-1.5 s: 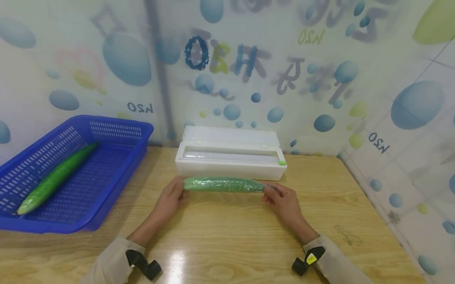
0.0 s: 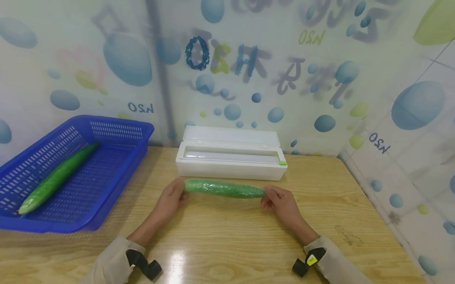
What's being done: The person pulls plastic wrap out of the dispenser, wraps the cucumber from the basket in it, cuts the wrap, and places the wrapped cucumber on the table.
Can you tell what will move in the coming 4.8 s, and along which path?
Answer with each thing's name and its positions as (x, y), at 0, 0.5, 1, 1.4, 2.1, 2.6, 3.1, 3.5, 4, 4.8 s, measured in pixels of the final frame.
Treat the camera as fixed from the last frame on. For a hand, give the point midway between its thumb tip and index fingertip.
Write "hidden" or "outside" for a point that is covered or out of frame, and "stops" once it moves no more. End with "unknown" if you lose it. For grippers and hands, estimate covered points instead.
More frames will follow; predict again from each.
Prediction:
green cucumber wrapped in plastic: (226, 189) (225, 188) (227, 186) (236, 189) (264, 193) (277, 192) (276, 193) (280, 192) (287, 190) (299, 193)
left hand: (182, 182) (177, 185) (185, 186) (200, 193) (236, 216) (259, 216) (264, 215) (266, 210) (278, 214) (273, 222)
right hand: (259, 191) (259, 189) (261, 186) (273, 181) (296, 173) (298, 175) (291, 177) (289, 178) (285, 185) (294, 187)

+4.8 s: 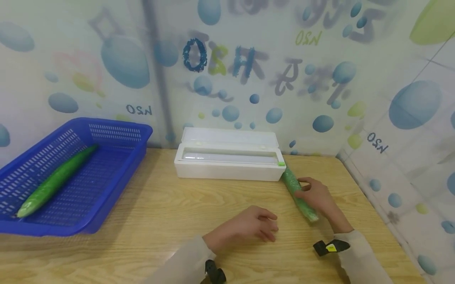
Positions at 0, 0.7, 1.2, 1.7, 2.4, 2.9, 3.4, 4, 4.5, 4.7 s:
sheet of clear plastic wrap: hidden hidden hidden hidden (236, 157) (235, 157) (233, 155) (232, 149) (231, 144) (233, 142)
left hand: (271, 223) (199, 168) (200, 152) (204, 159) (197, 152) (194, 155) (191, 147) (187, 136) (184, 126) (185, 122)
right hand: (293, 187) (296, 186) (290, 167) (267, 161) (266, 158) (267, 155) (269, 149) (270, 140) (273, 131) (275, 128)

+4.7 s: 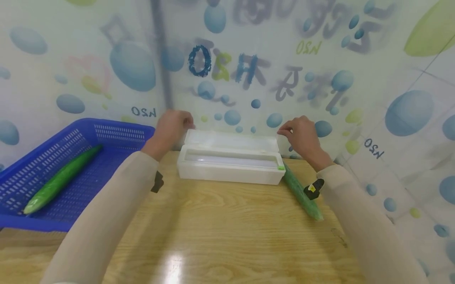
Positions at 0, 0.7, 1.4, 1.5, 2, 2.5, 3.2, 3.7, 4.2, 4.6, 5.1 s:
sheet of clear plastic wrap: (235, 145) (236, 136) (238, 126) (238, 125) (240, 132) (240, 160) (234, 203) (231, 208) stops
left hand: (189, 124) (187, 103) (187, 81) (187, 79) (183, 89) (173, 152) (174, 247) (175, 253) (179, 253) (176, 248) (169, 232)
right hand: (276, 131) (283, 114) (293, 93) (294, 92) (304, 104) (310, 158) (291, 243) (277, 255) stops

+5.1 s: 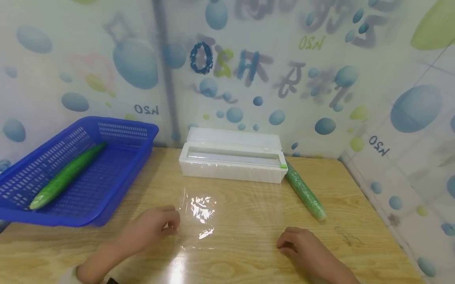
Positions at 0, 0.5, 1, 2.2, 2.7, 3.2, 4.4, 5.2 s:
green cucumber: (68, 175) (68, 175) (68, 175) hidden hidden (90, 168) (128, 139) (193, 158)
left hand: (170, 228) (112, 152) (87, 133) unknown

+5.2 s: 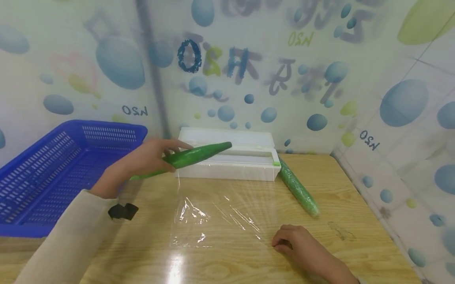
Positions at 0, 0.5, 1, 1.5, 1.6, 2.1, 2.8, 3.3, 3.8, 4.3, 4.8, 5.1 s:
green cucumber: (182, 159) (216, 181) (227, 201) (229, 212) (229, 213) (227, 216) stops
left hand: (179, 160) (212, 183) (223, 203) (225, 213) (225, 215) (218, 216) (207, 216) (170, 253) (173, 252) (171, 245) (183, 244) (177, 242)
right hand: (270, 248) (271, 249) (270, 248) (270, 248) (271, 249) (270, 247) (270, 248) (271, 249) (272, 247) (273, 233) (275, 224) (275, 223)

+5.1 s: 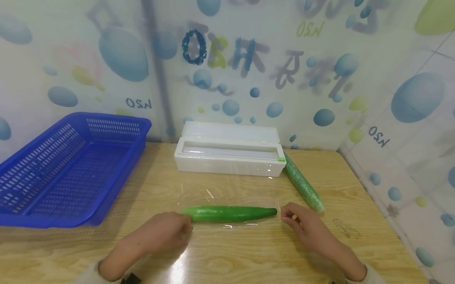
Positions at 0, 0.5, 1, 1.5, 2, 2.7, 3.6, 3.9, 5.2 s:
green cucumber: (229, 214) (229, 214) (229, 214) (229, 214) (229, 214) (229, 210) (228, 204) (228, 201) (230, 189)
sheet of clear plastic wrap: (230, 197) (230, 197) (230, 197) (230, 196) (230, 191) (230, 187) (230, 184) (230, 180) (230, 173)
left hand: (181, 237) (177, 236) (172, 241) (174, 235) (177, 214) (185, 201) (187, 206) (187, 199) (187, 186)
right hand: (279, 219) (279, 220) (279, 221) (277, 222) (272, 213) (269, 206) (264, 207) (266, 202) (266, 190)

